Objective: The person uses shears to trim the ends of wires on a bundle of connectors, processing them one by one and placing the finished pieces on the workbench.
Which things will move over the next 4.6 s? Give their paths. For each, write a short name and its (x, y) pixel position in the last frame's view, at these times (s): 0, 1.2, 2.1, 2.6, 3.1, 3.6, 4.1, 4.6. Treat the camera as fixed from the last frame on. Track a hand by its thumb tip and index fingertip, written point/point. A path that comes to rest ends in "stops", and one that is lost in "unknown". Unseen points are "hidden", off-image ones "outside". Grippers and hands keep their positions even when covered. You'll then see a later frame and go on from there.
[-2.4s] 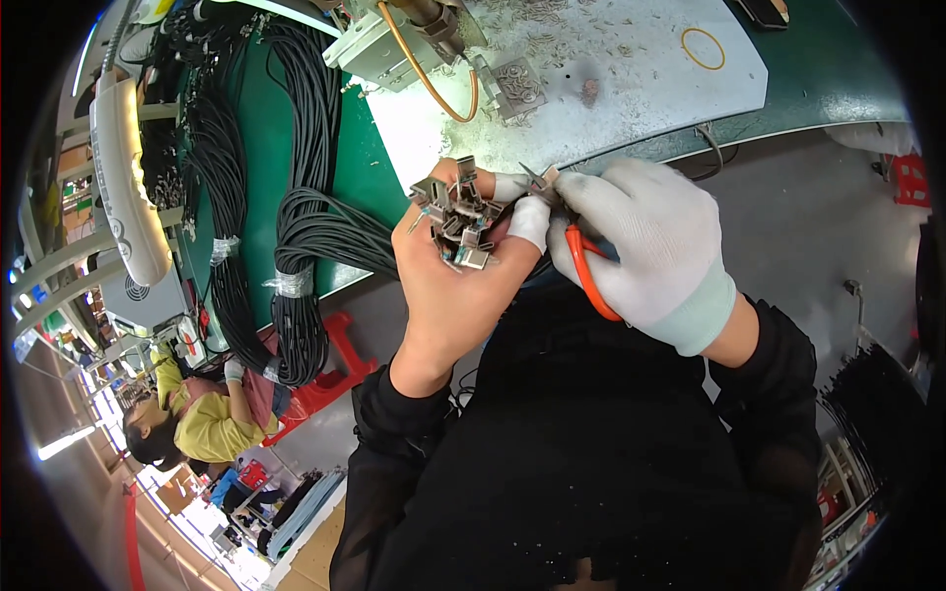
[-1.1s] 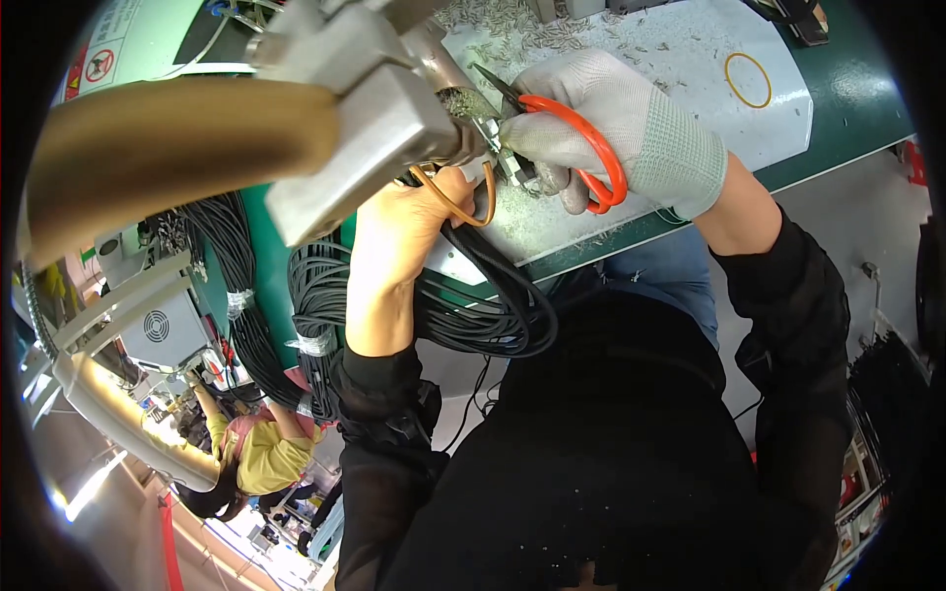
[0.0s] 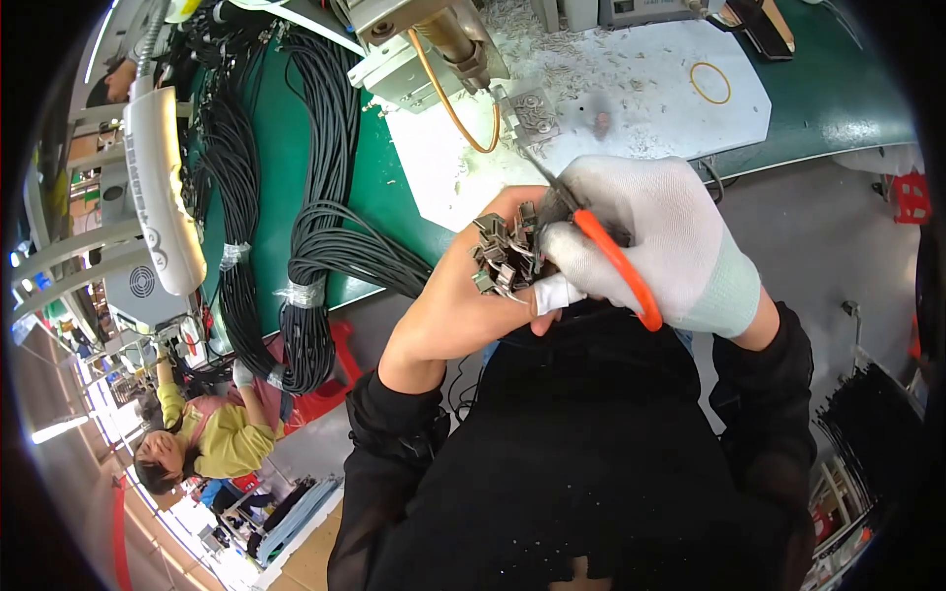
orange-handled shears: (594, 233) (677, 212) (621, 321) (653, 291) (588, 289) (573, 287) (579, 132) (548, 109)
bundle of black cables with metal connectors: (507, 251) (569, 224) (528, 266) (523, 260) (444, 230) (466, 231) (431, 137) (455, 206)
left hand: (565, 273)/(566, 220) (601, 251)/(593, 200) (551, 280)/(495, 235) (540, 293)/(516, 245) (514, 241)/(494, 226) (525, 246)/(507, 234) (474, 138)/(471, 138) (473, 142)/(467, 149)
right hand: (570, 247)/(590, 233) (659, 196)/(645, 166) (558, 314)/(561, 286) (594, 283)/(589, 228) (555, 288)/(547, 277) (551, 281)/(553, 265) (538, 124)/(558, 146) (508, 114)/(541, 138)

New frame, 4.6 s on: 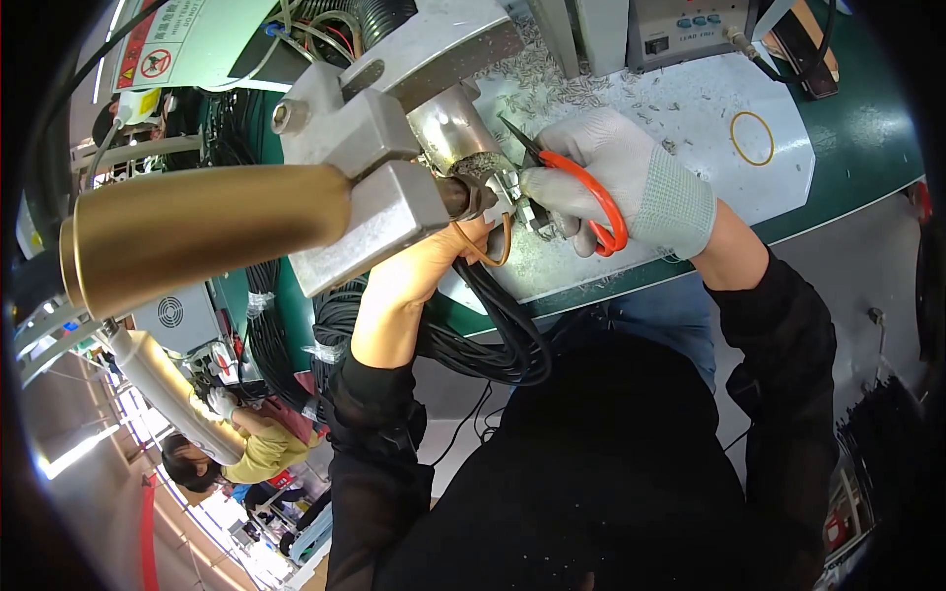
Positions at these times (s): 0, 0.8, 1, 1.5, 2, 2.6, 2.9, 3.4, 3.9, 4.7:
orange-handled shears: (573, 177) (574, 176) (667, 233) (651, 374) (631, 408) (606, 414) (607, 392) (626, 416) (613, 370) (572, 181)
bundle of black cables with metal connectors: (476, 276) (444, 196) (402, 258) (483, 392) (499, 406) (482, 395) (482, 382) (508, 401) (495, 320) (482, 274)
left hand: (492, 205)/(487, 210) (493, 207)/(494, 207) (468, 248)/(471, 246) (567, 388)/(554, 367) (557, 389)/(534, 361) (555, 397)/(551, 375) (557, 368)/(539, 346) (582, 375)/(560, 359) (553, 323)/(546, 312) (489, 214)/(487, 194)
right hand: (528, 187)/(566, 210) (536, 188)/(565, 206) (622, 232)/(637, 240) (596, 384)/(600, 382) (608, 401)/(614, 383) (597, 394)/(598, 382) (615, 369)/(618, 362) (600, 403)/(606, 386) (594, 362)/(606, 350) (526, 187)/(560, 209)

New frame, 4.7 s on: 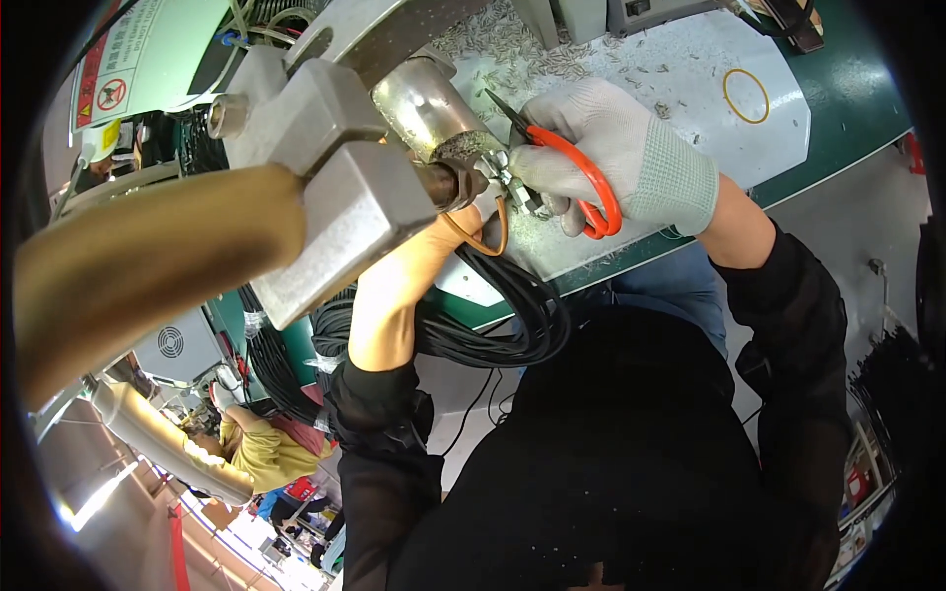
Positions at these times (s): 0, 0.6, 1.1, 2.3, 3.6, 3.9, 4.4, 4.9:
orange-handled shears: (566, 155) (566, 157) (614, 189) (646, 360) (649, 257) (575, 160) (572, 157) (572, 153)
bundle of black cables with metal connectors: (480, 263) (489, 268) (418, 223) (513, 360) (428, 248) (431, 193) (490, 268) (438, 191)
left hand: (481, 199)/(477, 178) (480, 192)/(471, 180) (479, 212)/(475, 200) (581, 364)/(575, 353) (485, 240)/(477, 232) (483, 191)/(479, 177) (478, 189)/(470, 184) (491, 198)/(486, 176)
right hand: (518, 166)/(557, 185) (518, 177)/(551, 188) (574, 188)/(595, 200) (620, 351)/(635, 327) (609, 253)/(619, 273) (517, 171)/(548, 181) (521, 182)/(553, 189) (528, 169)/(559, 192)

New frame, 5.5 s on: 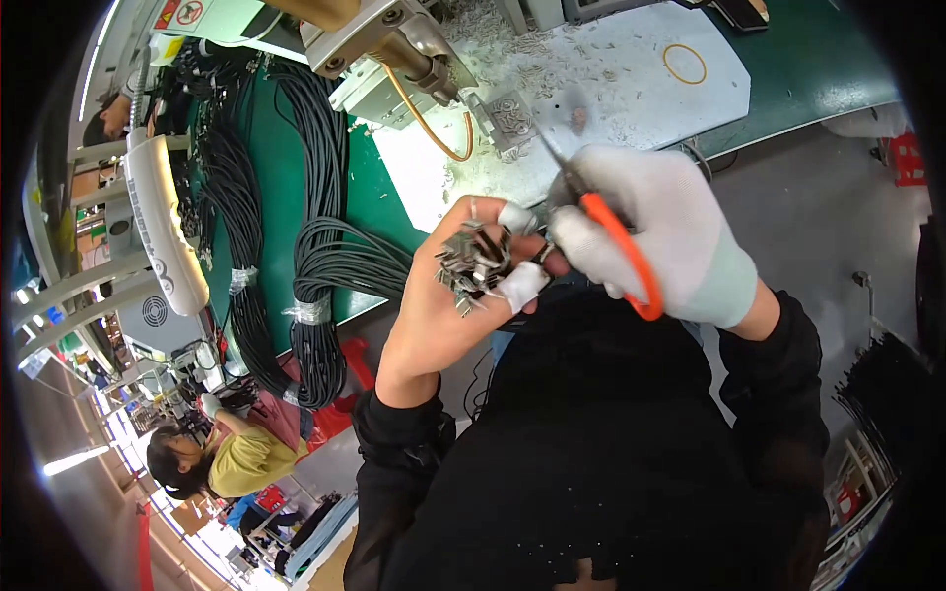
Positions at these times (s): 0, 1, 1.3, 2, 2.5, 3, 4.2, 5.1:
orange-handled shears: (602, 219) (583, 280) (600, 292) (591, 225) (529, 101) (532, 91) (586, 203) (605, 281)
bundle of black cables with metal connectors: (475, 264) (452, 260) (450, 253) (405, 197) (450, 200) (414, 139) (492, 257) (465, 256)
left hand: (544, 282)/(528, 223) (534, 251)/(508, 241) (529, 241)/(503, 236) (464, 194)/(458, 192) (450, 138)/(450, 126) (459, 134)/(455, 122) (529, 269)/(529, 242) (540, 239)/(507, 225)
right hand: (567, 234)/(586, 233) (592, 258)/(588, 232) (572, 306)/(569, 271) (556, 217)/(565, 222) (484, 108)/(511, 127) (484, 105)/(514, 124) (558, 217)/(591, 203) (592, 294)/(592, 273)

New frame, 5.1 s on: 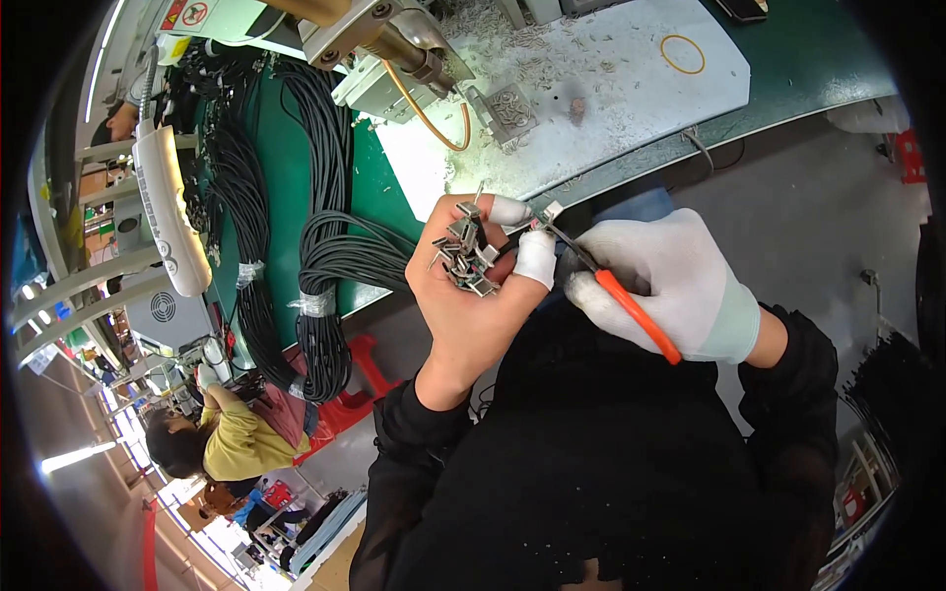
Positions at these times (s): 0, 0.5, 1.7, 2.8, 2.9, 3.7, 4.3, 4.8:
orange-handled shears: (605, 279) (581, 257) (531, 98) (563, 192) (567, 192) (576, 228) (566, 258) (571, 254)
bundle of black cables with metal connectors: (467, 251) (482, 244) (452, 199) (488, 271) (488, 274) (434, 231) (460, 252) (438, 224)
left hand: (541, 236)/(509, 222) (541, 230)/(512, 217) (466, 148)/(457, 131) (523, 272)/(526, 250) (533, 267)/(532, 243) (501, 215)/(473, 203) (520, 227)/(489, 201) (506, 213)/(483, 197)
right hand: (591, 292)/(591, 271) (581, 232)/(581, 216) (487, 105)/(517, 124) (554, 188)/(556, 168) (546, 212)/(545, 187) (560, 190)/(578, 175) (549, 257)/(558, 236) (542, 261)/(551, 251)

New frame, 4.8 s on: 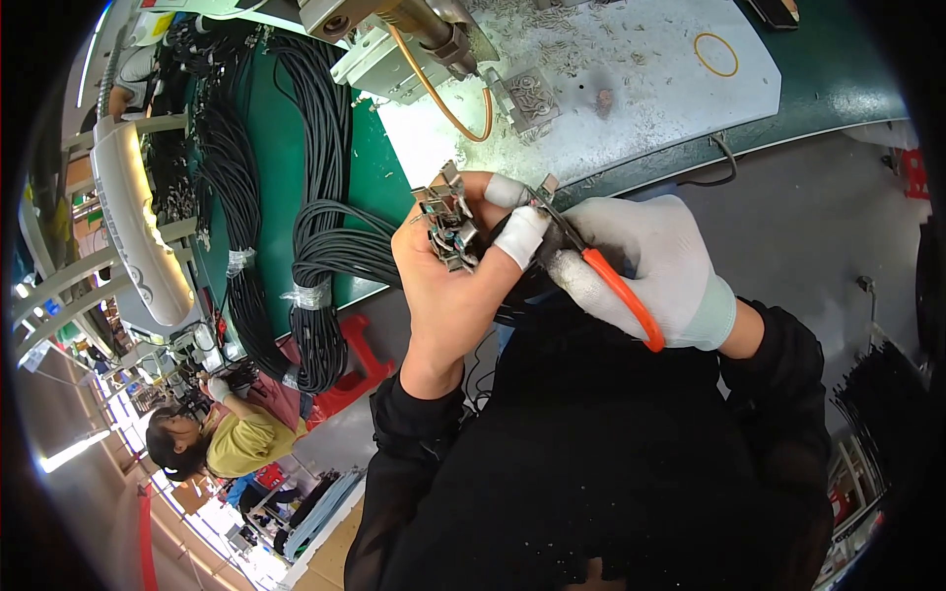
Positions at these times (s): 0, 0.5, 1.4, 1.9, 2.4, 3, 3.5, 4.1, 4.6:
orange-handled shears: (596, 260) (564, 83) (555, 74) (559, 69) (622, 171) (618, 229) (601, 242) (601, 112) (555, 75)
bundle of black cables with metal connectors: (449, 220) (428, 118) (464, 196) (427, 119) (499, 254) (500, 220) (482, 228) (418, 129) (455, 186)
left hand: (526, 211)/(501, 192) (470, 112)/(472, 114) (478, 119)/(470, 112) (469, 117)/(477, 119) (567, 253)/(561, 231) (564, 207)/(540, 198) (541, 204)/(517, 187) (458, 134)/(454, 124) (472, 122)/(464, 106)
right hand: (564, 267)/(573, 255) (520, 82)/(545, 107) (503, 81)/(542, 106) (512, 83)/(541, 97) (578, 201)/(590, 187) (615, 203)/(622, 171) (576, 241)/(596, 221) (559, 107)/(586, 128) (505, 82)/(535, 104)

